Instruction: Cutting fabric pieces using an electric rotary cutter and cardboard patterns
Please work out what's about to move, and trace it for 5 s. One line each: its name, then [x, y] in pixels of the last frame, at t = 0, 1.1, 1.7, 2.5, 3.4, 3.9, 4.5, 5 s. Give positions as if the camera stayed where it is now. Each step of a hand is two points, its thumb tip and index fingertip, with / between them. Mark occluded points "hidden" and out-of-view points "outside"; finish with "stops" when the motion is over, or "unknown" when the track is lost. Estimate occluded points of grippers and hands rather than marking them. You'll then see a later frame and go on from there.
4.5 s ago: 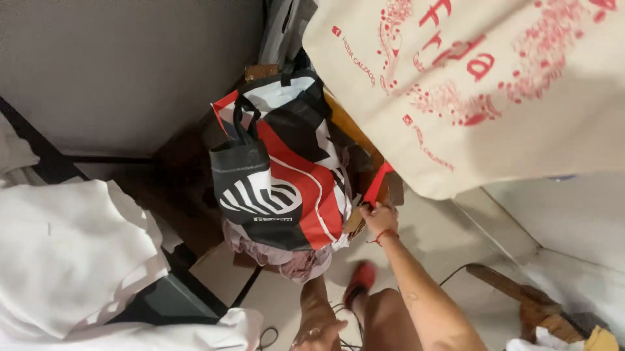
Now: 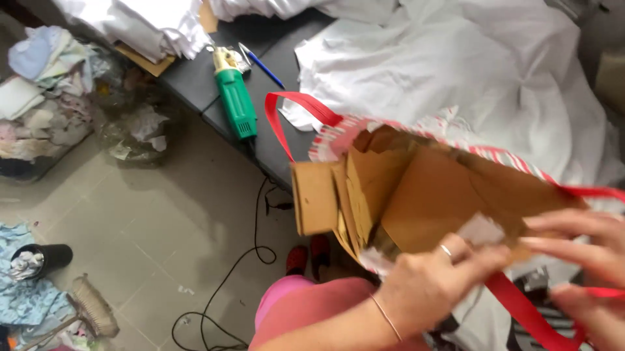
red and white patterned tote bag: [444, 200] [413, 162] [420, 178] [412, 170] [403, 169] [411, 179] [398, 163] [411, 168]
stack of brown cardboard patterns: [420, 200] [387, 190] [395, 206] [386, 204] [382, 197] [386, 211] [373, 210] [398, 223]
left hand: [481, 276]/[502, 252] [347, 201]/[339, 197] [401, 235]/[400, 237] [365, 194]/[336, 157] [290, 145]/[296, 139] [406, 238]/[421, 222] [450, 264]/[464, 248] [425, 288]/[451, 266]
right hand: [560, 289]/[529, 243] [484, 247]/[464, 197] [504, 238]/[486, 219] [496, 257]/[480, 230] [498, 260]/[480, 228] [510, 276]/[478, 232] [398, 206]/[402, 209] [380, 191]/[380, 189]

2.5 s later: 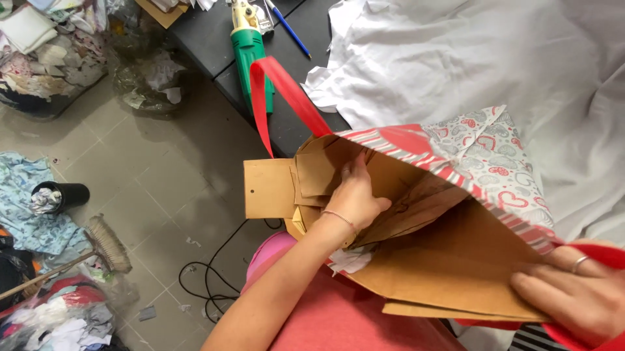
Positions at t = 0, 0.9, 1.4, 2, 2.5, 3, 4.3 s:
red and white patterned tote bag: [449, 190] [442, 195] [446, 199] [436, 185] [449, 185] stops
stack of brown cardboard patterns: [410, 224] [409, 225] [409, 230] [396, 236] [420, 246] [411, 249] [412, 252]
left hand: [387, 205]/[361, 154] [310, 142]/[318, 138] [427, 272]/[449, 256] [476, 322]/[494, 298] [440, 338]/[474, 315] [377, 206]/[378, 208] [366, 202]/[364, 190]
right hand: [530, 318]/[516, 277] [534, 324]/[517, 273] [539, 333]/[512, 273] [427, 240]/[431, 245] [404, 198]/[404, 194] [442, 251]/[418, 243] [456, 226]/[427, 179]

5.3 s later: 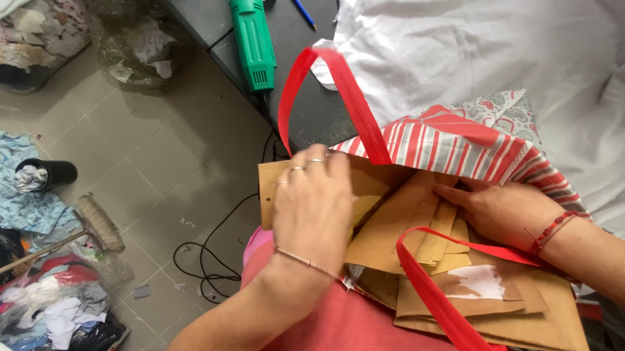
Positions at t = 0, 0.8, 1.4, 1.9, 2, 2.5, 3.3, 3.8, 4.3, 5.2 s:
red and white patterned tote bag: [464, 166] [456, 166] [462, 166] [466, 168] [461, 167] [467, 168] [493, 167] [471, 169] stops
small cardboard pattern piece: hidden hidden hidden hidden hidden hidden [378, 195] [328, 56] [339, 73] [339, 73]
stack of brown cardboard patterns: [420, 249] [430, 240] [437, 244] [425, 264] [425, 263] [438, 268] [464, 259] [442, 229] [436, 242] [453, 260]
left hand: [353, 199]/[336, 171] [432, 274]/[425, 273] [410, 270]/[405, 270] [357, 178]/[374, 173] [356, 180]/[370, 165] [438, 147]/[433, 159] [377, 165]/[369, 170] [313, 89]/[324, 86] [245, 161]/[247, 162] [420, 201]/[427, 195]
right hand: [465, 209]/[434, 186] [456, 226]/[424, 206] [447, 194]/[425, 139] [458, 244]/[407, 222] [452, 247]/[408, 228] [469, 239]/[436, 234] [485, 240]/[485, 241] [482, 246]/[469, 230] [480, 238]/[465, 225] [480, 234]/[469, 227]

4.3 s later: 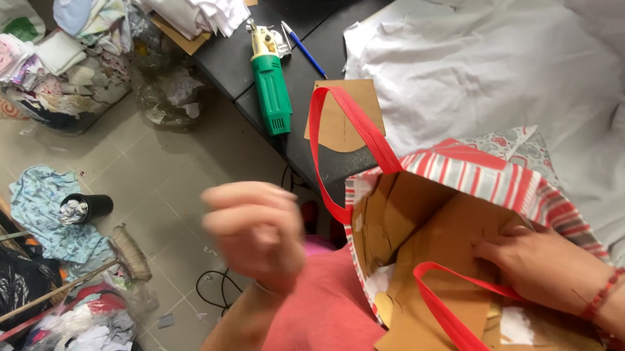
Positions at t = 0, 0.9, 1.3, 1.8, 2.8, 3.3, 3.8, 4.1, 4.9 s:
red and white patterned tote bag: [474, 200] [475, 199] [491, 195] [480, 199] outside outside outside outside hidden
larger cardboard pattern piece: hidden hidden [396, 251] [317, 17] [277, 26] stops
stack of brown cardboard patterns: [449, 273] [466, 292] [485, 286] [444, 265] outside hidden hidden hidden hidden
left hand: [269, 226]/[270, 220] [426, 236]/[433, 230] [304, 249]/[304, 289] [302, 96]/[322, 86] unknown
right hand: [492, 270]/[477, 257] [493, 264]/[482, 257] [486, 264]/[484, 259] [479, 268]/[485, 266] unknown

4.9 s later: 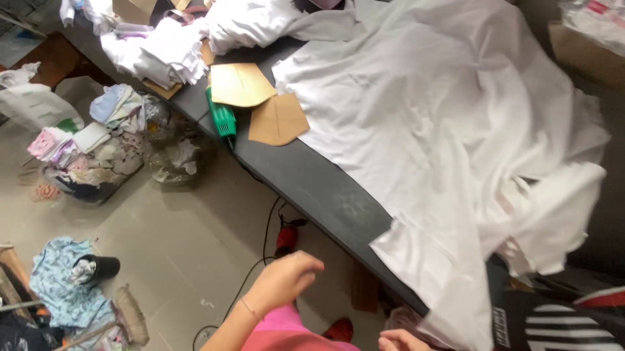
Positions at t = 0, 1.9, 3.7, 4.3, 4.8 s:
large white fabric sheet: [444, 137] [392, 7] [391, 197] [356, 147] [370, 80]
left hand: [311, 276]/[321, 267] outside [272, 135]/[278, 133] [281, 104]/[288, 122] [261, 31]/[263, 26]
right hand: [374, 330]/[373, 325] [388, 52]/[388, 37] [443, 226]/[438, 232] [417, 188]/[414, 194] unknown

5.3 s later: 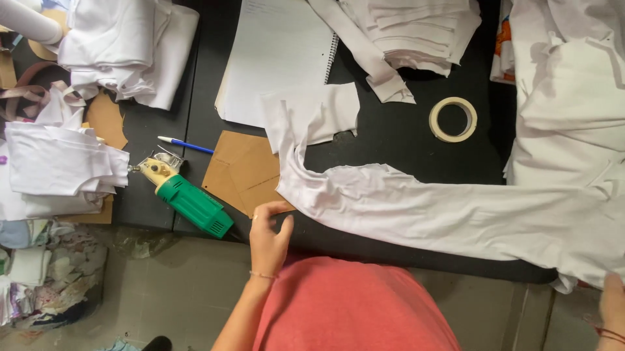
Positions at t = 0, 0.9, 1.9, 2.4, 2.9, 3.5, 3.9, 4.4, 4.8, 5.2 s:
large white fabric sheet: [452, 179] [457, 218] [444, 211] [463, 204] [486, 165] [446, 213] [449, 211] [454, 204] [439, 203] [410, 202]
left hand: [290, 219]/[285, 210] [286, 213]/[271, 210] [293, 200]/[286, 200] [271, 183]/[276, 188] [285, 166]/[292, 173] [325, 188]/[328, 179] [377, 181]/[373, 171] [385, 186]/[379, 182] [341, 187]/[342, 166] [302, 211]/[299, 210]

